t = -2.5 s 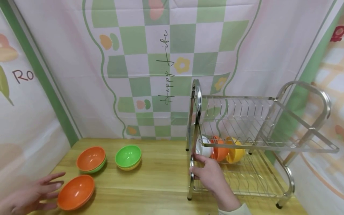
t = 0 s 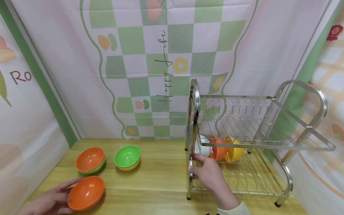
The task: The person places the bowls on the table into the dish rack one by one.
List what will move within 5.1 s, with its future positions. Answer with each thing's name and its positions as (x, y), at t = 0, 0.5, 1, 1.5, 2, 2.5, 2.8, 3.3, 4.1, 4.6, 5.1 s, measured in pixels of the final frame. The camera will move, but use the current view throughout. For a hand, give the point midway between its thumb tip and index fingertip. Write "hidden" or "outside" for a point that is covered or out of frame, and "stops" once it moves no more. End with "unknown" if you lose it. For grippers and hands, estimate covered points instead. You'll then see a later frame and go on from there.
orange plastic bowl: hidden hidden (106, 190) (121, 186) (138, 184) (151, 182) (155, 181) (158, 181) (166, 180) (172, 177) (175, 178)

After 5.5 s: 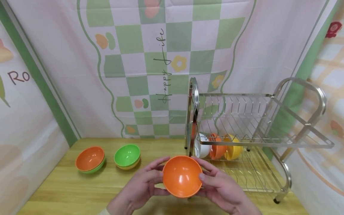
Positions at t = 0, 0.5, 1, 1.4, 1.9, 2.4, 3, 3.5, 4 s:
orange plastic bowl: (182, 176) (199, 174) (216, 168) (223, 165) (231, 164) (236, 161) (249, 156) (259, 155) (252, 150)
left hand: (175, 165) (179, 156) (191, 160) (196, 161) (197, 158) stops
right hand: (202, 166) (220, 164) (238, 161) (245, 160) (253, 159) (259, 157) (266, 151) (267, 146) (257, 143)

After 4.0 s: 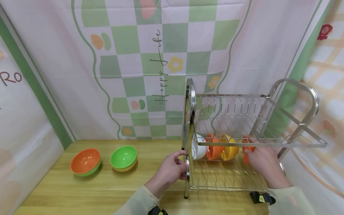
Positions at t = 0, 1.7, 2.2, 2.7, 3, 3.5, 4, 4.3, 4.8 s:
left hand: (196, 160) (196, 159) (196, 159) (196, 159) (196, 159) (197, 160) (197, 160) (196, 158) (185, 155)

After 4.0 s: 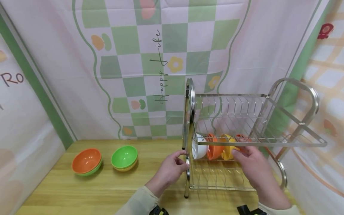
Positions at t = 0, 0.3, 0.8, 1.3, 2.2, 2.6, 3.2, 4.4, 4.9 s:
left hand: (197, 159) (197, 158) (185, 154) (171, 155) (161, 155) (156, 154) (120, 141) (121, 153) (121, 154)
right hand: (240, 144) (226, 146) (214, 150) (201, 154) (194, 157) stops

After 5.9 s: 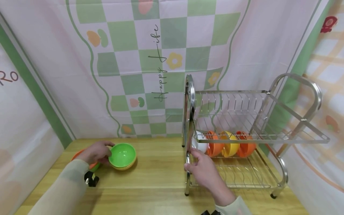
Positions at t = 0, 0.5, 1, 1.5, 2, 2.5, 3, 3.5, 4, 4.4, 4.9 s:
green plastic bowl: (122, 155) (121, 151) (123, 151) (128, 157) (136, 168) (147, 180) (151, 188) (154, 186) (158, 185) stops
left hand: (118, 152) (118, 149) (121, 148) (126, 152) (135, 161) (143, 172) (148, 178) (149, 176) (153, 176) stops
right hand: (193, 156) (193, 156) (193, 156) (193, 156) (193, 156) (193, 156) (194, 156) (201, 157) (191, 164) (186, 170) (183, 172)

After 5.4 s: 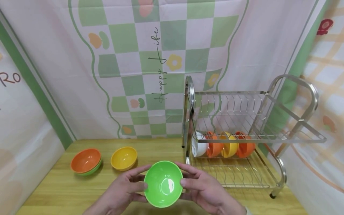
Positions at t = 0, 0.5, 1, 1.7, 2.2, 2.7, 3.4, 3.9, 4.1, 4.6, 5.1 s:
green plastic bowl: (163, 184) (168, 183) (177, 183) (210, 166) (219, 161) (217, 162) (212, 166) (208, 168) (206, 168) stops
left hand: (158, 175) (162, 175) (170, 175) (182, 161) (191, 156) (194, 157) stops
right hand: (184, 172) (188, 171) (198, 171) (231, 158) (237, 152) (228, 155) (219, 158) (214, 160) (213, 160) (210, 160) (212, 157)

